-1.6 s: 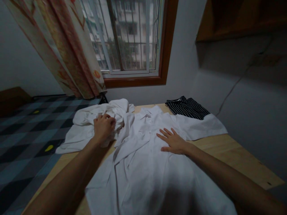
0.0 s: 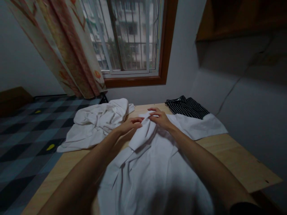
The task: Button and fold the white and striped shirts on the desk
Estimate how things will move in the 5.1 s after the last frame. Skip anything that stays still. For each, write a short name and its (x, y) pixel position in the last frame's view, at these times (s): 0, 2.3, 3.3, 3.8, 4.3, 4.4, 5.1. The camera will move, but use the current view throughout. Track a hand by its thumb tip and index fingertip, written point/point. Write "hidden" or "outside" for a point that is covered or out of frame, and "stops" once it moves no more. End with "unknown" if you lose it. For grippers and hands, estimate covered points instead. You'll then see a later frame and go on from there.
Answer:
white button-up shirt: (152, 154) (147, 149) (150, 138) (147, 144) (147, 151) stops
right hand: (149, 117)/(147, 117) (150, 129)/(152, 120) (168, 106)/(168, 106) (176, 183)/(165, 157) (177, 189)/(170, 188) (185, 187)/(178, 183) (213, 194)/(208, 195)

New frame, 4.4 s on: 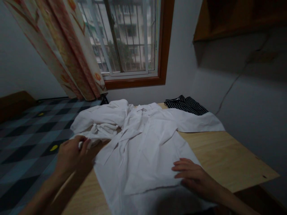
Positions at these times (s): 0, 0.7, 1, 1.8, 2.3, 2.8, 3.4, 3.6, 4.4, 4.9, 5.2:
white button-up shirt: (147, 149) (148, 150) (149, 152) (156, 148) (156, 147) (154, 144) (155, 142) (157, 141) (157, 140) (155, 144) (154, 146)
left hand: (88, 139)/(88, 141) (103, 157)/(102, 161) (112, 166)/(110, 170) (155, 177)/(161, 155) (155, 179)/(161, 156) (154, 181)/(161, 155) (157, 168)/(161, 150) (148, 116)/(147, 112) (138, 104)/(135, 104) (149, 131)/(150, 129) (145, 127)/(146, 128)
right hand: (183, 183)/(176, 180) (211, 190)/(206, 191) (209, 195)/(205, 196) (193, 165)/(186, 147) (199, 125)/(199, 125) (197, 112)/(197, 112) (190, 108)/(192, 105) (183, 119)/(183, 112) (189, 131)/(189, 130) (164, 156)/(158, 146) (151, 124)/(151, 122)

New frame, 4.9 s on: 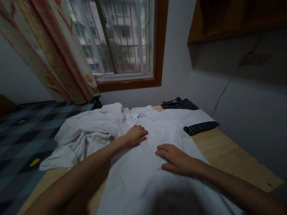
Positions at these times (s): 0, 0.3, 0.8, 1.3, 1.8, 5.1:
white button-up shirt: (153, 154) (152, 156) (150, 153) (154, 153) (153, 146) (154, 143)
left hand: (146, 139)/(147, 136) (142, 134)/(142, 135) (143, 142)/(144, 136) (151, 158)/(151, 140) (149, 122)/(148, 120) (142, 116)/(139, 113)
right hand: (164, 168)/(157, 156) (149, 131)/(148, 128) (141, 116)/(139, 115) (150, 124)/(151, 117) (153, 113)/(151, 108) (155, 109)/(153, 109)

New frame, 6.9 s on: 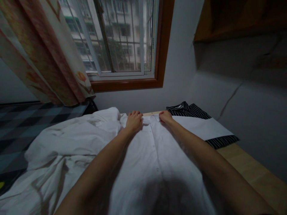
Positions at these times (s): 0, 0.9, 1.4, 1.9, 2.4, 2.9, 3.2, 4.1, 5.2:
left hand: (142, 120)/(143, 118) (141, 123)/(140, 122) (147, 121)/(147, 121) (147, 120)/(147, 121) (147, 119)/(147, 120) (148, 119)/(147, 120) (149, 119)/(149, 120) stops
right hand: (160, 116)/(158, 112) (147, 117)/(152, 116) (153, 120)/(154, 118) (153, 119)/(153, 119) (152, 118)/(151, 118) (154, 119)/(152, 118) (154, 119)/(151, 119) (153, 119)/(151, 119) (152, 120)/(151, 121)

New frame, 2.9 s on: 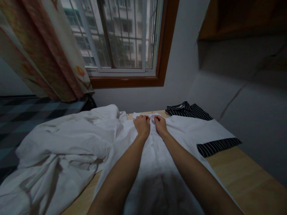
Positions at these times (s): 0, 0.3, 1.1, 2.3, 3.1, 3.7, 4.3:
white button-up shirt: (156, 160) (156, 161) (156, 160) (155, 160) (155, 160) (155, 167) (154, 165)
left hand: (148, 118)/(148, 119) (150, 118)/(149, 119) (150, 118)/(150, 119) (150, 118)/(150, 117) (146, 121)/(148, 119) (142, 127)/(142, 122) (134, 119)/(132, 117)
right hand: (154, 118)/(152, 117) (154, 119)/(151, 118) (153, 118)/(151, 118) (152, 119)/(151, 120) (157, 117)/(155, 116) (158, 122)/(158, 120) (156, 129)/(154, 128)

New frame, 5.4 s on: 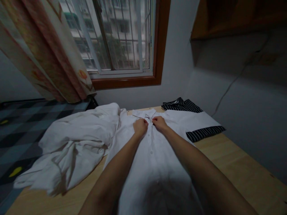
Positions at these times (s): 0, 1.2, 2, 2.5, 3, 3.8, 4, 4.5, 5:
white button-up shirt: (152, 155) (152, 154) (153, 155) (153, 154) (154, 154) (155, 159) (155, 161) (156, 164) (156, 166)
left hand: (147, 123)/(146, 124) (146, 122)/(146, 123) (148, 121)/(147, 122) (147, 121)/(146, 119) (145, 123)/(145, 120) (149, 126)/(147, 118) (145, 124)/(146, 118) (149, 141)/(146, 130) (147, 138)/(148, 133)
right hand: (153, 122)/(151, 123) (150, 121)/(148, 121) (150, 122)/(149, 122) (150, 121)/(149, 122) (153, 119)/(152, 120) (155, 143)/(153, 132) (158, 142)/(155, 135) (152, 132)/(153, 131) (151, 133)/(156, 133)

